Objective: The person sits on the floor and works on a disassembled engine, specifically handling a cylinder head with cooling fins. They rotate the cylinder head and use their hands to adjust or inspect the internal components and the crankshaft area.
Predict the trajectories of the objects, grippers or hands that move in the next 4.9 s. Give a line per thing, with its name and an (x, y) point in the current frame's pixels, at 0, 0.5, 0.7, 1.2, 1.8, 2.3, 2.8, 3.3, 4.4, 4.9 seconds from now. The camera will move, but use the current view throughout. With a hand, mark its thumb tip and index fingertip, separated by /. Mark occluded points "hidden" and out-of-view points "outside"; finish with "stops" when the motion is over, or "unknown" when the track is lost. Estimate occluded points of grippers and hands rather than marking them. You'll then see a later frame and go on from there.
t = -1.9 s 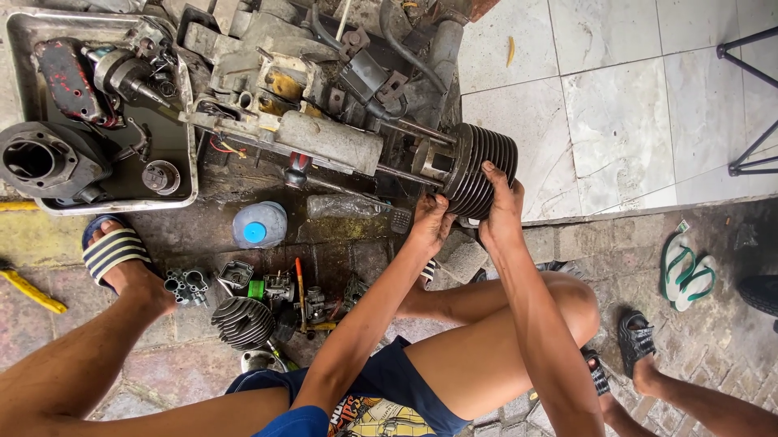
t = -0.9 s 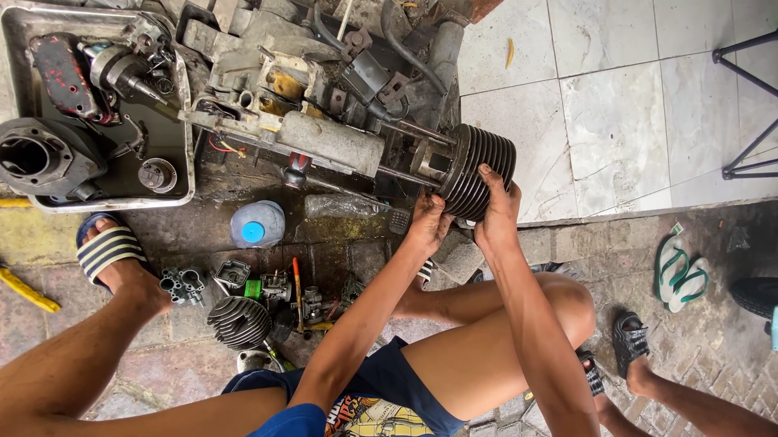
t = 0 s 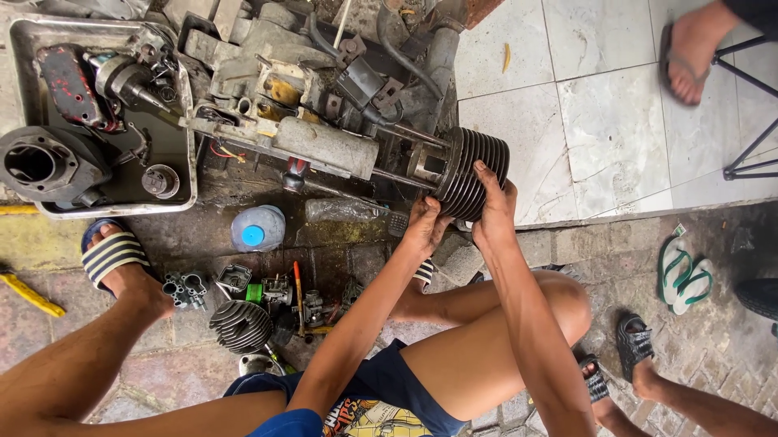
left hand: (431, 203)/(437, 194) (424, 173)/(448, 159) (418, 142)/(422, 134) (411, 147)/(414, 153) (425, 142)/(418, 145) (433, 140)/(422, 137) (415, 140)/(410, 148) (406, 148)/(411, 154) (409, 144)/(407, 149) (414, 138)/(411, 141)

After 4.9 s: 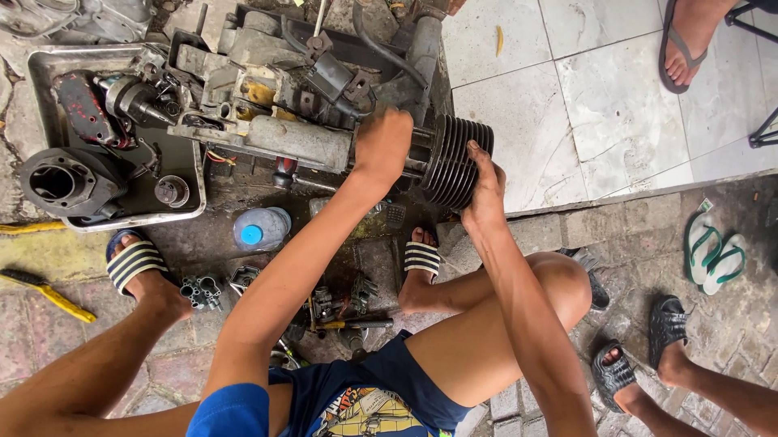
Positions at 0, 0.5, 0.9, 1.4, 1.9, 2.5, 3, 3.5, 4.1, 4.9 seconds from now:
left hand: (398, 131)/(395, 134) (394, 136)/(398, 130) (393, 130)/(396, 130) (407, 134)/(404, 138) (407, 128)/(407, 125) (407, 188)/(432, 186) (449, 178)/(435, 173) (417, 179)/(428, 175) (421, 180)/(434, 174) (422, 177)/(436, 174)
right hand: (474, 150)/(472, 159) (475, 150)/(473, 160) (475, 149)/(471, 159) (476, 150)/(473, 160) (476, 147)/(473, 156) (471, 147)/(469, 158) (471, 145)/(467, 152) (470, 139)/(467, 143) (477, 139)/(474, 145) (481, 152)/(484, 164)

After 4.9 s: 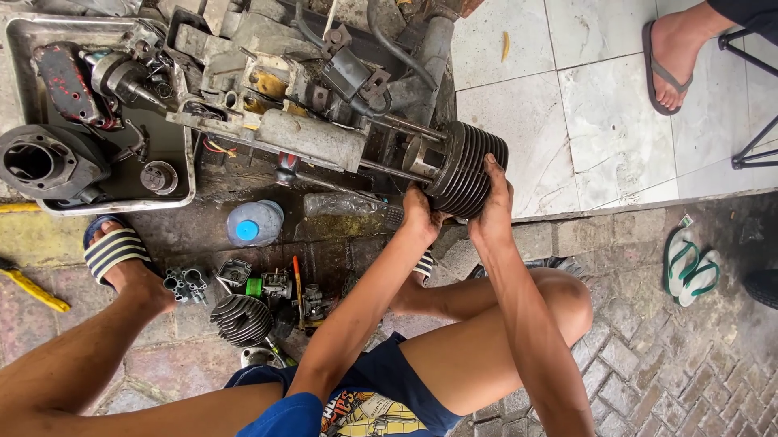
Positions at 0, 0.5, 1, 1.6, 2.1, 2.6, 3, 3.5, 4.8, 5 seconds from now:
left hand: (424, 180)/(438, 176) (424, 187)/(433, 184) (425, 185)/(434, 183) (423, 182)/(435, 180) (426, 184)/(439, 180) (428, 185)/(439, 179) (428, 186)/(441, 180) (425, 185)/(440, 179) (418, 175)/(450, 170) (419, 172)/(453, 166)
right hand: (491, 160)/(491, 171) (490, 162)/(484, 165) (489, 165)/(484, 167) (490, 164)/(486, 169) (489, 162)/(486, 167) (486, 161)/(489, 171) (486, 166)/(490, 175) (477, 153)/(475, 158) (482, 160)/(493, 172) (480, 160)/(476, 160)

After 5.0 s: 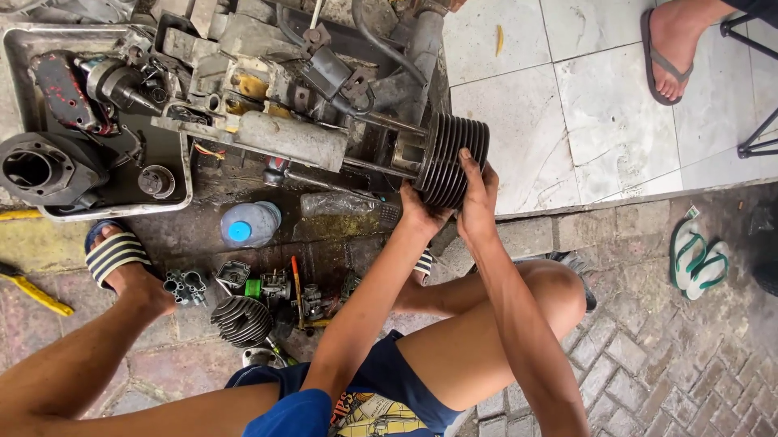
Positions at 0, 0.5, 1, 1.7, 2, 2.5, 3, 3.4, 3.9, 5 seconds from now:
black finned engine cylinder: (449, 159) (448, 157) (449, 158) (451, 159) (450, 159) (449, 159) (452, 160) (454, 161) (460, 163) (467, 183)
left hand: (412, 171)/(445, 164) (413, 169)/(443, 158) (413, 172)/(441, 163) (416, 180)/(440, 172) (417, 181)/(442, 173) (419, 186)/(437, 177) (419, 192)/(434, 184) (418, 192)/(435, 185) (430, 183)/(445, 182) (423, 197)/(430, 197)
right hand: (468, 158)/(466, 158) (474, 157)/(472, 160) (455, 160)/(460, 163) (456, 148)/(465, 156) (448, 141)/(466, 152) (449, 140)/(456, 152) (465, 149)/(459, 155) (464, 146)/(459, 153) (474, 152)/(469, 157) (488, 186)/(499, 199)

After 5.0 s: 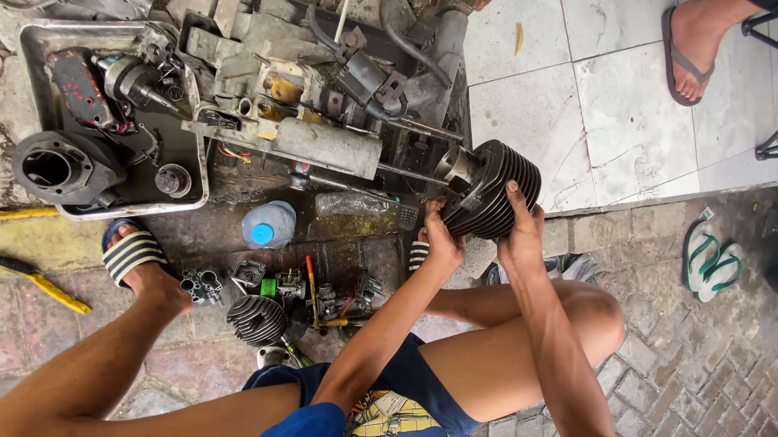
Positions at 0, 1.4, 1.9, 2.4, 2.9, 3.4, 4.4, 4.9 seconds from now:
black finned engine cylinder: (490, 188) (476, 170) (477, 164) stops
left hand: (444, 202)/(450, 201) (459, 214)/(439, 204) (464, 210)/(436, 202) (470, 200)/(439, 202) (466, 203)/(436, 205) (466, 204)/(436, 205) (437, 179)/(449, 190) (433, 182)/(445, 189)
right hand: (514, 192)/(522, 205) (502, 159)/(500, 162) (508, 151)/(505, 152) (502, 142)/(499, 141) (504, 148)/(501, 149) (508, 149)/(502, 153) (503, 148)/(503, 156) (500, 144)/(511, 159)

